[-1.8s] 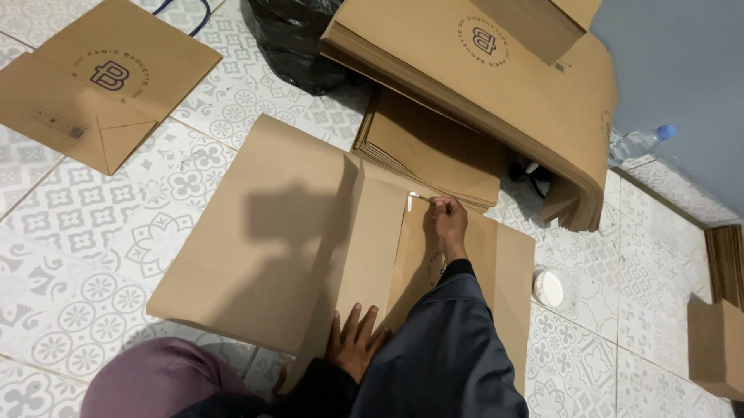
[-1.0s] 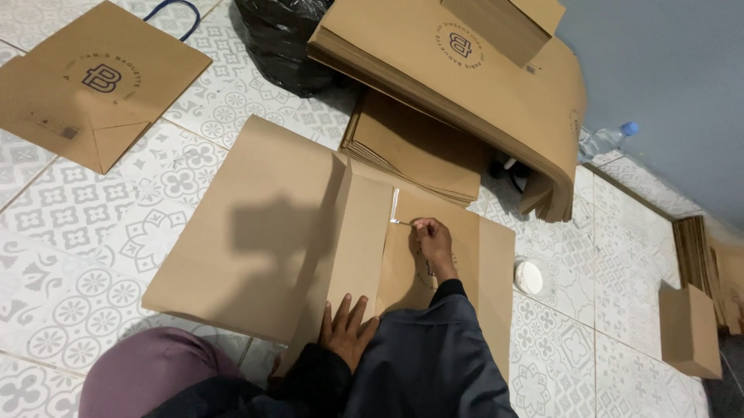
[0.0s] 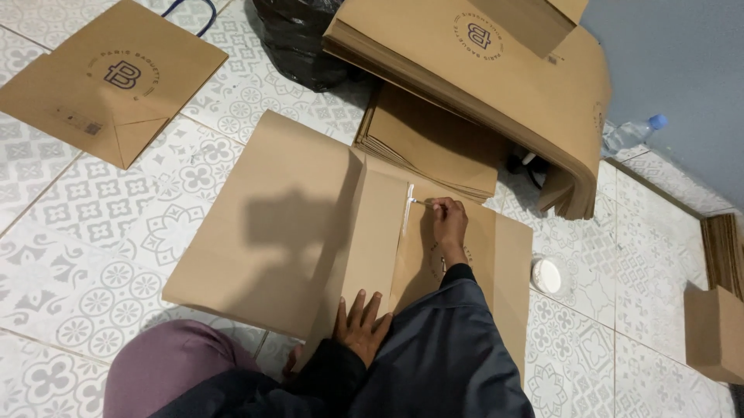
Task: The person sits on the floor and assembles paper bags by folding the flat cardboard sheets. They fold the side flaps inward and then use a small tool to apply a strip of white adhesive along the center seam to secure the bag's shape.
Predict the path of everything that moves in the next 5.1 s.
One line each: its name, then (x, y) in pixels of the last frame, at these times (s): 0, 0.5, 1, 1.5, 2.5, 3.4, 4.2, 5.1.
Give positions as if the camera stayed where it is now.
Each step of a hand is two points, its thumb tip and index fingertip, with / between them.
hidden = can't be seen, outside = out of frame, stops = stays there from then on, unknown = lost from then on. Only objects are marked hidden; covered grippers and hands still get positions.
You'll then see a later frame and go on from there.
small thin glue applicator: (423, 202) (423, 215) (419, 252) (412, 278) (417, 262) (410, 286) (409, 343) (398, 344)
left hand: (373, 343)/(391, 313) (377, 340)/(396, 311) (374, 346)/(391, 316) (377, 356)/(388, 316) (378, 359)/(379, 315) (378, 355)/(380, 312) stops
right hand: (440, 205)/(433, 202) (441, 219)/(431, 214) (436, 250)/(431, 256) (427, 286)/(423, 282) (435, 263)/(432, 262) (423, 299)/(418, 293) (424, 341)/(422, 349) (406, 362)/(404, 356)

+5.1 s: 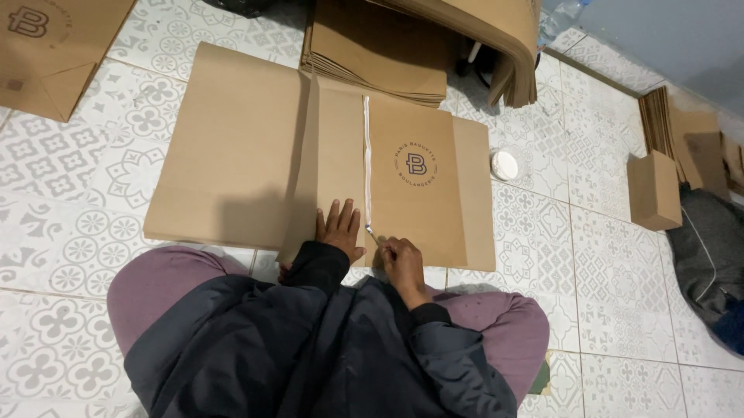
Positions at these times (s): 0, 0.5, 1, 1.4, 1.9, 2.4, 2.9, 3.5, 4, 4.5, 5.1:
brown paper bag sheet with printed logo: (375, 176) (375, 176) (375, 176) (375, 176) (375, 176) (375, 176) (375, 176) (375, 176) (384, 172) (393, 173) (389, 180)
small thin glue applicator: (375, 237) (373, 245) (373, 257) (374, 261) (374, 261) (374, 265) (374, 270) (382, 267) (379, 268) (383, 268) (509, 182)
left hand: (363, 249)/(357, 211) (364, 260)/(357, 212) (364, 260)/(358, 212) (366, 267)/(358, 212) (367, 267)/(358, 213) (366, 266)/(357, 212) (365, 267)/(358, 212) (364, 232)/(360, 191) (328, 206)/(317, 169) (332, 188)/(321, 170) (348, 216)/(334, 192)
right hand: (385, 250)/(382, 246) (381, 259)/(377, 255) (384, 271)/(379, 267) (385, 277)/(378, 274) (387, 276)/(381, 275) (384, 278)/(380, 278) (387, 280)/(382, 280) (400, 277)/(395, 279) (397, 276)/(394, 273) (404, 276)/(399, 274) (529, 180)/(530, 180)

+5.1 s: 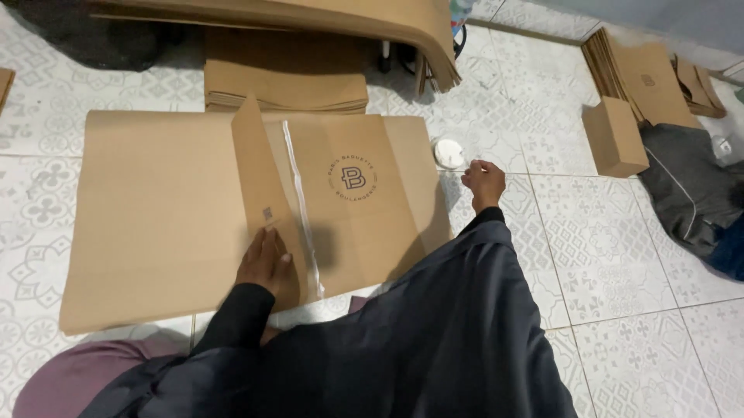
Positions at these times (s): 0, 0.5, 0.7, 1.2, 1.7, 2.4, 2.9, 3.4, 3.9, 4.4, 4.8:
left hand: (289, 251)/(272, 229) (295, 253)/(278, 228) (302, 258)/(283, 232) (297, 265)/(286, 237) (289, 219)/(272, 196) (270, 163)/(250, 146) (263, 142)/(249, 124) (264, 139)/(249, 122) (269, 138)/(250, 122) (268, 139)/(249, 122) (267, 152)/(248, 135)
right hand: (473, 165)/(475, 164) (427, 236)/(430, 225) (365, 265)/(359, 252) (298, 269)/(298, 242) (291, 271)/(291, 242) (293, 196)/(292, 185) (269, 145)/(270, 124) (270, 137)/(272, 115) (271, 132)/(275, 112) (276, 149)/(274, 127) (275, 166)/(276, 143)

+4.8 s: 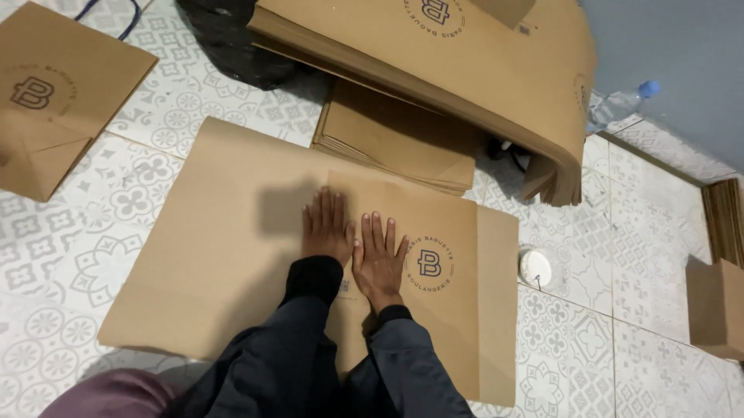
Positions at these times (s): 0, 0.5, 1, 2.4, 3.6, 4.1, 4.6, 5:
brown paper bag sheet with printed logo: (401, 275) (399, 281) (398, 286) (399, 294) (401, 282) stops
left hand: (353, 222)/(340, 196) (348, 268)/(329, 238) (347, 281)/(328, 249) (346, 318)/(328, 283) (343, 321)/(328, 283) (345, 337)/(321, 299) (347, 341)/(322, 298) (348, 344)/(321, 302)
right hand: (357, 242)/(365, 216) (354, 254)/(366, 229) (351, 317)/(361, 285) (344, 366)/(352, 334) (332, 383)/(346, 347) (334, 388)/(345, 352) (355, 322)/(366, 289) (353, 332)/(365, 300)

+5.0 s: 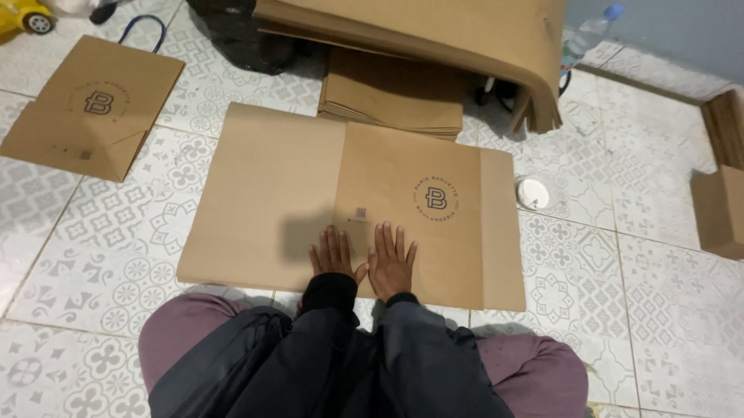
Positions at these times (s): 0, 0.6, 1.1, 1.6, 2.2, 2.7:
left hand: (370, 265)/(343, 234) (364, 291)/(344, 248) (365, 297)/(345, 247) (361, 295)/(345, 244) (367, 296)/(345, 245) (371, 243)/(359, 220)
right hand: (372, 252)/(379, 227) (370, 279)/(376, 252) (366, 252)/(373, 226) (366, 193)/(379, 173) (368, 265)/(375, 239) (378, 265)/(378, 243)

